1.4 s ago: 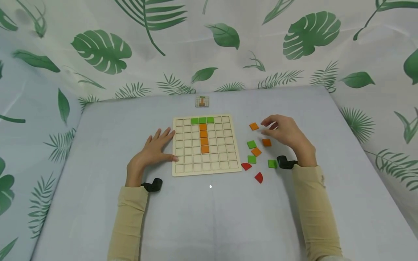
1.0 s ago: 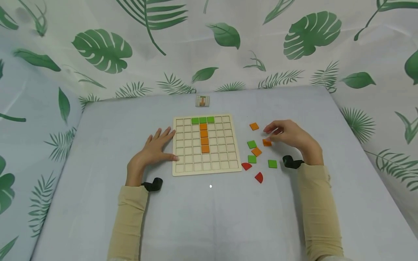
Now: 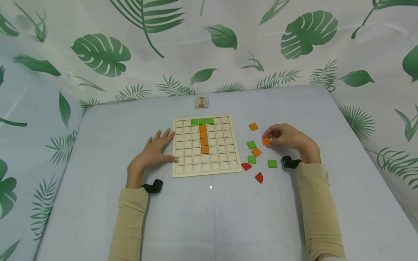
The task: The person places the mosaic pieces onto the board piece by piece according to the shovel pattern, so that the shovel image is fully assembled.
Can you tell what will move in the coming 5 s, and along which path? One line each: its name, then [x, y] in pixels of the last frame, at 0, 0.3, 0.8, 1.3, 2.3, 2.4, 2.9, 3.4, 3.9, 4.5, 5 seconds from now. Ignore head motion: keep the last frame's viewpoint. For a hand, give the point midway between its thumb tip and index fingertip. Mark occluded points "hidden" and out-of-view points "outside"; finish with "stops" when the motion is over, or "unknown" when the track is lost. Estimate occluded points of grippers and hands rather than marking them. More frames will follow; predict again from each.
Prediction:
orange square tile: [266, 141] [266, 141] [266, 140] [263, 138] [253, 135] [251, 134] [245, 133] [239, 131] [233, 133] [227, 136] [220, 143]
right hand: [271, 142] [272, 141] [270, 137] [270, 135] [262, 134] [261, 134] [254, 132] [247, 131] [241, 132] [235, 136] [228, 142]

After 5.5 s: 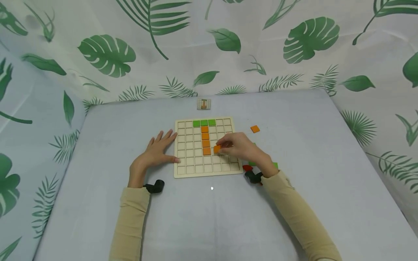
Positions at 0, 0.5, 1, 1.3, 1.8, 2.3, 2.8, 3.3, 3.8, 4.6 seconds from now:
right hand: [225, 149] [222, 150] [222, 150] [223, 150] [223, 151] [225, 148] [233, 140] [242, 135] [250, 130] [259, 129]

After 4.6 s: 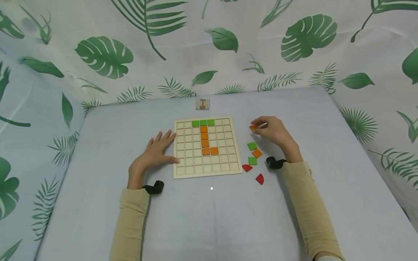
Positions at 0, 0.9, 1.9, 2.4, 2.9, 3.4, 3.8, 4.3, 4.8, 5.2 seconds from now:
orange square tile: [253, 128] [254, 133] [247, 135] [240, 135] [236, 136] [229, 138] [223, 141] [218, 143] [211, 146] [205, 147]
right hand: [259, 128] [262, 133] [254, 133] [249, 135] [244, 135] [238, 138] [232, 140] [226, 143] [219, 146] [214, 147]

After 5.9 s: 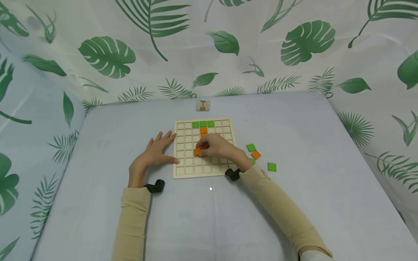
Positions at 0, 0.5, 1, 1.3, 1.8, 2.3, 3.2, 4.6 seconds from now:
right hand: [205, 151] [205, 152] [205, 152] [207, 152] [214, 152] [226, 152] [248, 154] [262, 156]

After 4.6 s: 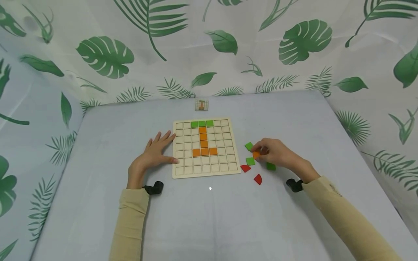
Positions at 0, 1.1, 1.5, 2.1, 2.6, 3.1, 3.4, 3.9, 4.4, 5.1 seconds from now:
orange square tile: [257, 154] [250, 152] [244, 152] [236, 152] [230, 153] [221, 155] [217, 156] [208, 158] stops
right hand: [261, 155] [257, 151] [252, 151] [244, 152] [238, 153] [229, 155] [224, 156] [216, 158] stops

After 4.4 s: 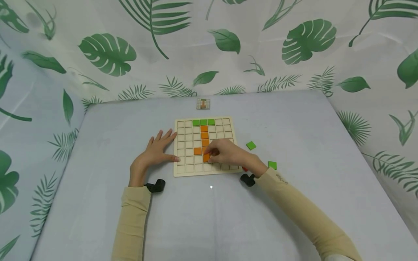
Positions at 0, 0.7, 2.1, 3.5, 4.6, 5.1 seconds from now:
green square tile: [251, 146] [251, 146] hidden [250, 145] [245, 148] [239, 149]
right hand: [214, 158] [215, 159] [236, 155] [256, 146] [251, 146] [248, 149]

